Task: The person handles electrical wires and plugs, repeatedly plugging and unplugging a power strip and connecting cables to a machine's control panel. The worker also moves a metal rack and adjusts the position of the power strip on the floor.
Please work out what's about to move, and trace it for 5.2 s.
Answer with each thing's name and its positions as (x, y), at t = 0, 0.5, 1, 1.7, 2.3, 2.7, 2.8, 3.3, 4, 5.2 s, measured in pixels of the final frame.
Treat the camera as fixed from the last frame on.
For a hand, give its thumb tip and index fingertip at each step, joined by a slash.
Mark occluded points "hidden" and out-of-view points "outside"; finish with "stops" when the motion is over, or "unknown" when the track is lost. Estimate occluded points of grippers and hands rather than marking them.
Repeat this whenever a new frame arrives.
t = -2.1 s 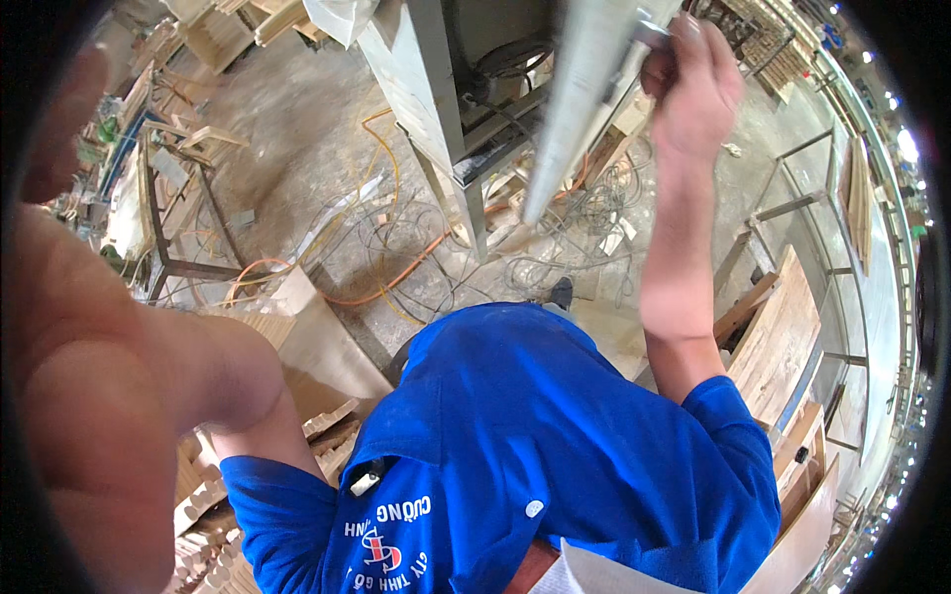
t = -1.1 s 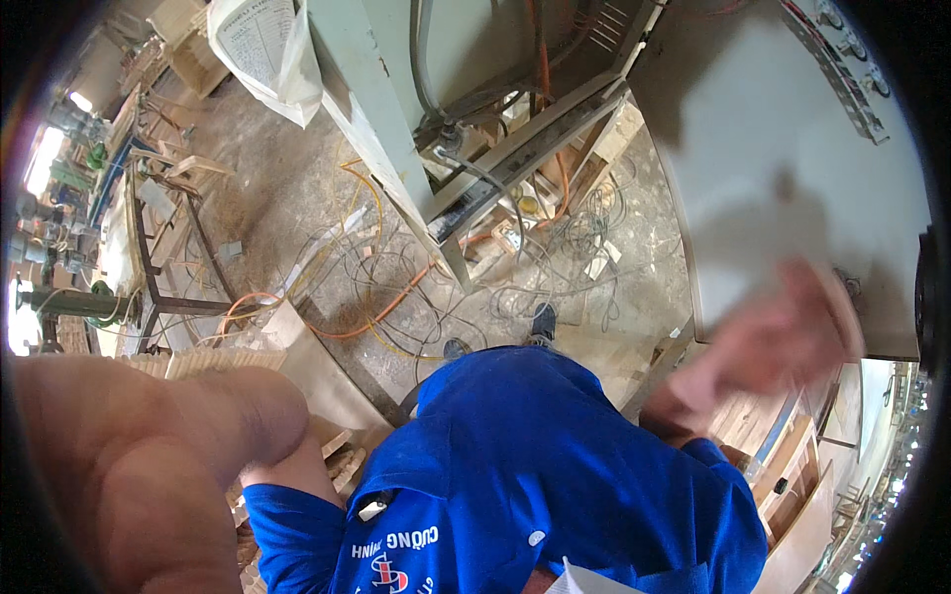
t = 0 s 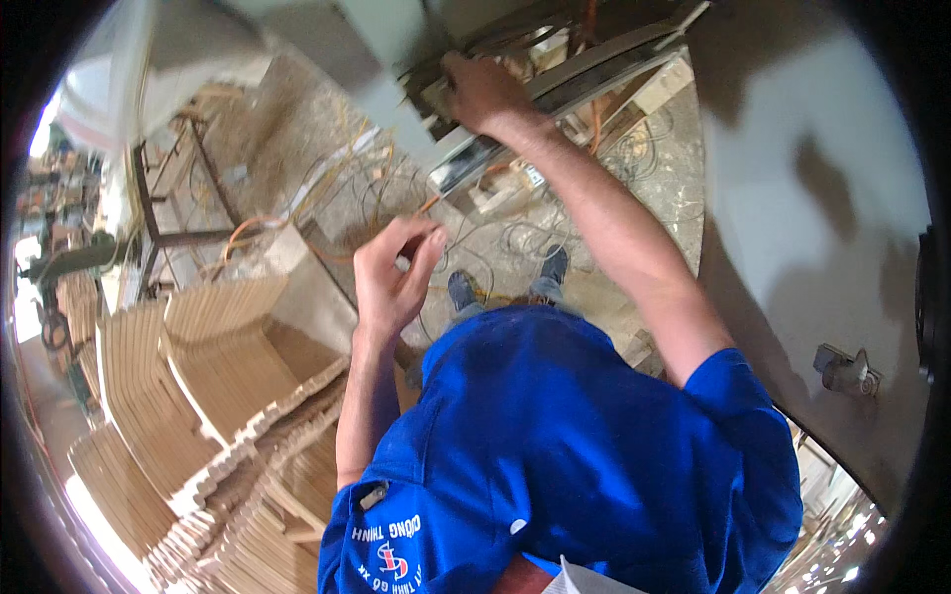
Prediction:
white plug with grey cable: hidden hidden hidden hidden (465, 205) (465, 230) (479, 213) (544, 221) (549, 204) (623, 188)
left hand: (436, 236)/(434, 230) (438, 251)/(433, 245) (444, 245)/(442, 240) (467, 226)/(465, 218) (527, 262)/(529, 263) (506, 259)/(506, 258) (507, 245)/(508, 248) (542, 232)/(543, 247) (531, 211)/(528, 217) (524, 160)/(507, 156)
right hand: (449, 92)/(454, 74) (452, 93)/(460, 81) (453, 105)/(455, 100) (443, 89)/(459, 86) (543, 207)/(536, 210) (566, 199)/(563, 194) (560, 197)/(558, 191) (550, 210)/(548, 206) (544, 202)/(547, 208) (622, 207)/(618, 205)

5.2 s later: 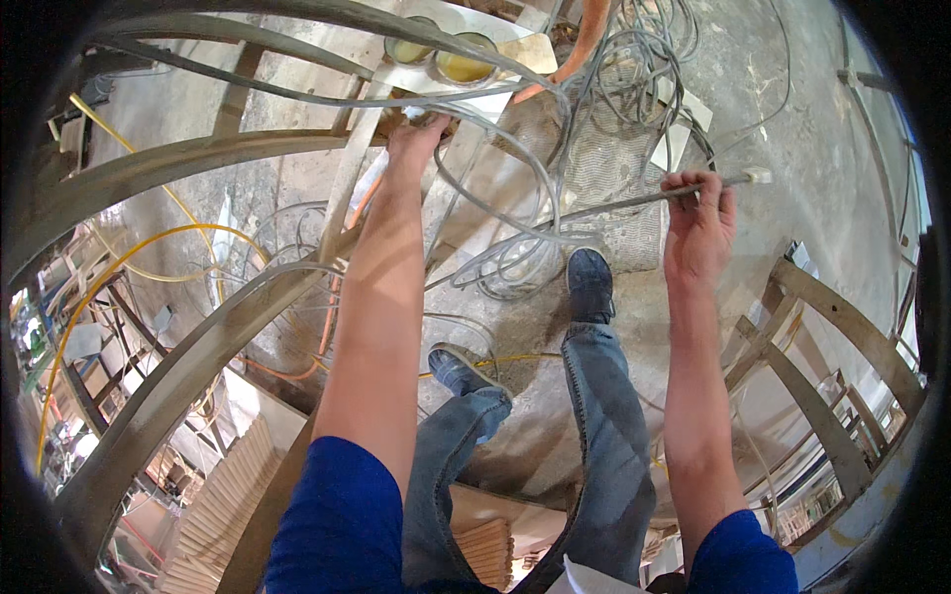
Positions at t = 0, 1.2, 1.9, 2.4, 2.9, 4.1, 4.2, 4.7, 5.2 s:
power strip on a small wooden board: (426, 119) (411, 248) (418, 246) (416, 243) (417, 268) stops
left hand: (460, 117)/(428, 122) (454, 258)/(409, 278) (462, 274)/(388, 265) (453, 272)/(399, 267) (469, 321)/(404, 296) (514, 357)/(502, 340) (496, 327)/(481, 314) (425, 551)/(423, 523) outside

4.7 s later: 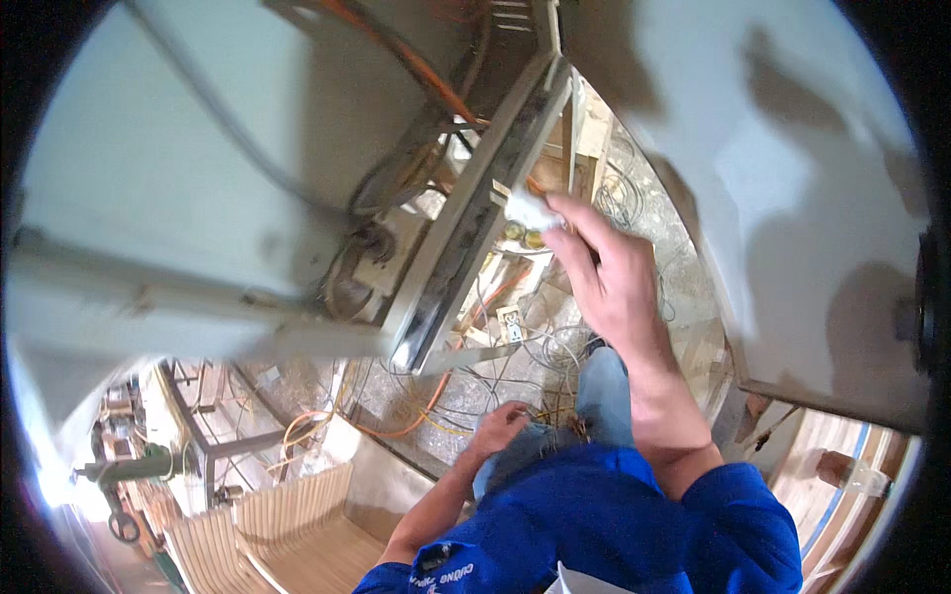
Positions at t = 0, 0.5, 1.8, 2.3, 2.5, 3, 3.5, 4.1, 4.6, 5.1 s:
left hand: (524, 415)/(521, 406) (461, 421)/(458, 408) (433, 405)/(433, 392) (426, 403)/(428, 392) (426, 410)/(428, 399) (417, 426)/(419, 412) (416, 420)/(417, 408) (432, 445)/(430, 431) (493, 432)/(484, 409) (512, 343)/(519, 338)
right hand: (553, 232)/(552, 203) (350, 247)/(353, 235) (351, 276)/(360, 268) (357, 276)/(365, 269) (357, 273)/(366, 266) (365, 265)/(359, 259) (363, 273)/(349, 260) (398, 331)/(380, 309) (532, 342)/(543, 335) (511, 322)/(509, 322)

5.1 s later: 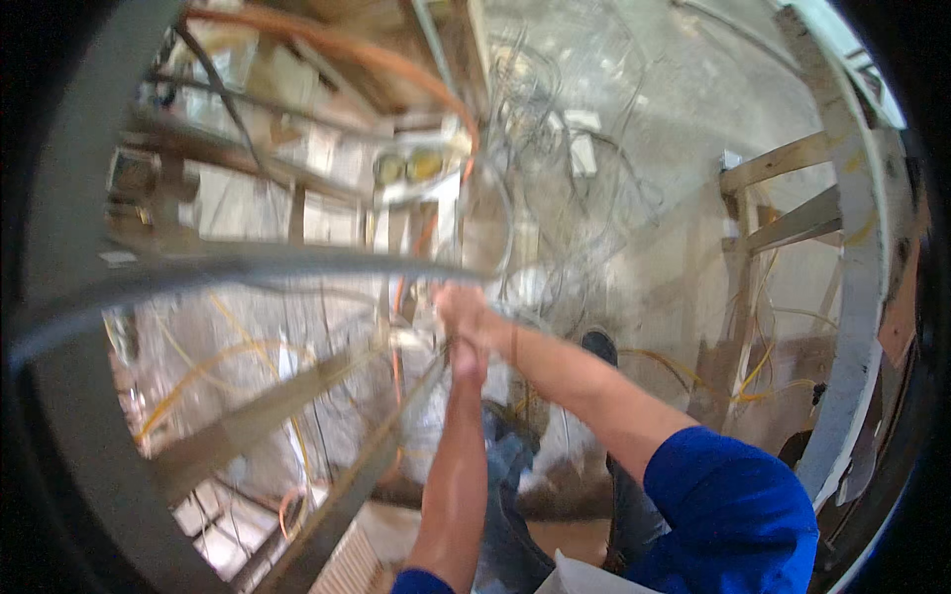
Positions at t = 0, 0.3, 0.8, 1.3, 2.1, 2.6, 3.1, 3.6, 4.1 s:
left hand: (455, 334)/(461, 319) (453, 316)/(459, 302) (459, 314)/(460, 309) (474, 334)/(463, 328) (503, 474)/(493, 457) (455, 511)/(443, 489) outside unknown
right hand: (439, 308)/(436, 308) (457, 295)/(453, 286) (463, 311)/(459, 297) (485, 316)/(467, 285) (519, 328)/(524, 298) (865, 283)/(817, 239) unknown

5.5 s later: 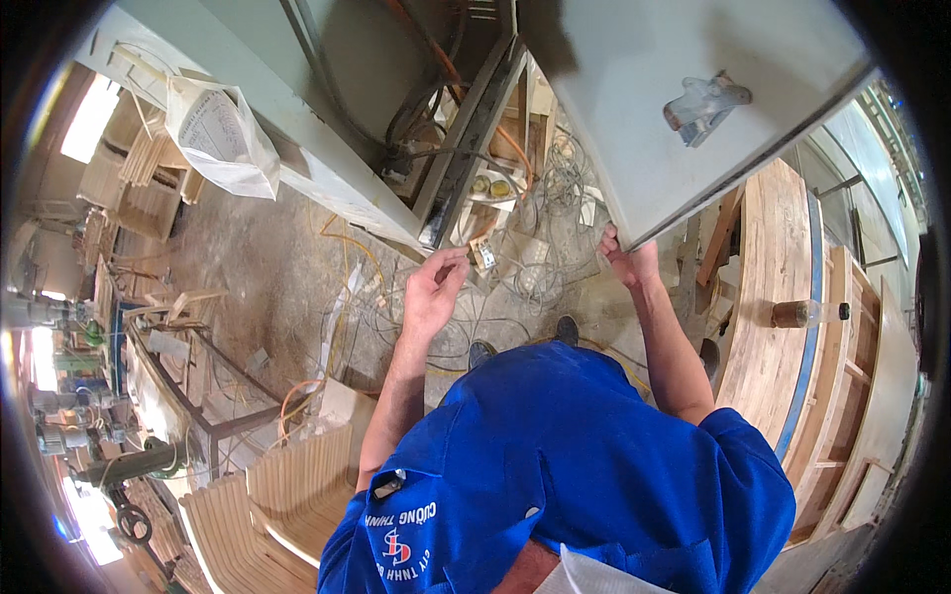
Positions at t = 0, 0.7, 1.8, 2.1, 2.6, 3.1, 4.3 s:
grey metal electrical cabinet door: (676, 97) (668, 97) (668, 97) (668, 97) outside outside (390, 2)
left hand: (463, 267)/(462, 252) (435, 308)/(432, 296) (412, 307)/(410, 296) (453, 293)/(453, 281) (466, 287)/(468, 273) (455, 280)/(456, 258) (530, 172)/(515, 155)
right hand: (631, 217)/(616, 215) (379, 177)/(382, 175) (400, 176)/(400, 169) (560, 261)/(550, 272) (588, 218)/(559, 230) (464, 214)/(458, 235) (703, 104)/(699, 108)

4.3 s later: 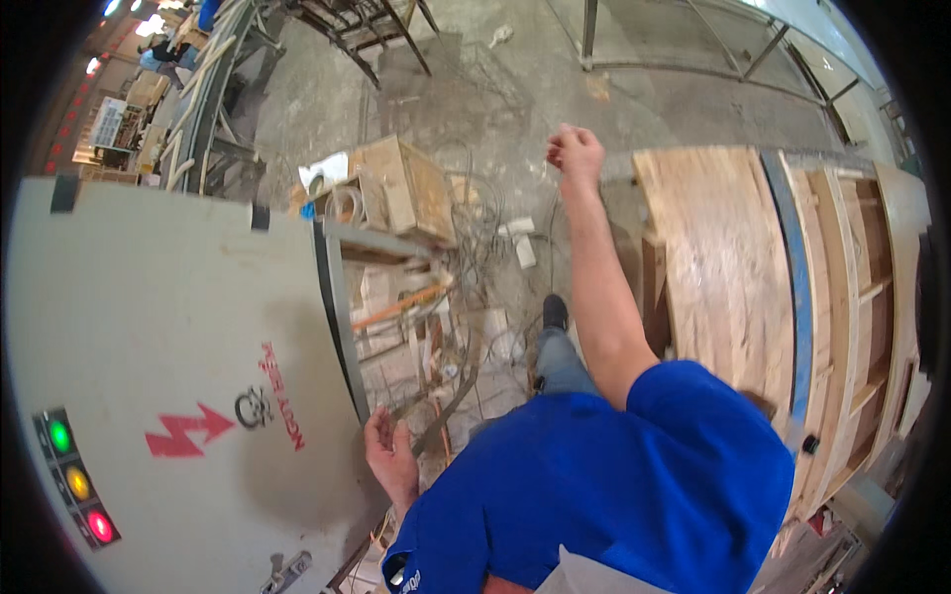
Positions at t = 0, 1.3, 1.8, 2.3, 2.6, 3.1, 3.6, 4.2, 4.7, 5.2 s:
metal wire cage rack on a dark stand: (357, 22) (357, 22) (357, 22) outside outside outside outside outside outside outside
left hand: (403, 420)/(383, 403) (343, 56)/(346, 57) (315, 29)/(319, 31) (294, 18)/(306, 20) (299, 18)/(316, 21) (293, 18)/(309, 17) (292, 18)/(312, 20) (292, 20)/(307, 21) (282, 26)/(297, 27) (288, 36)/(299, 37)
right hand: (563, 127)/(560, 133) (529, 16)/(531, 22) outside outside outside outside outside outside outside/(351, 3) (401, 8)/(409, 15)

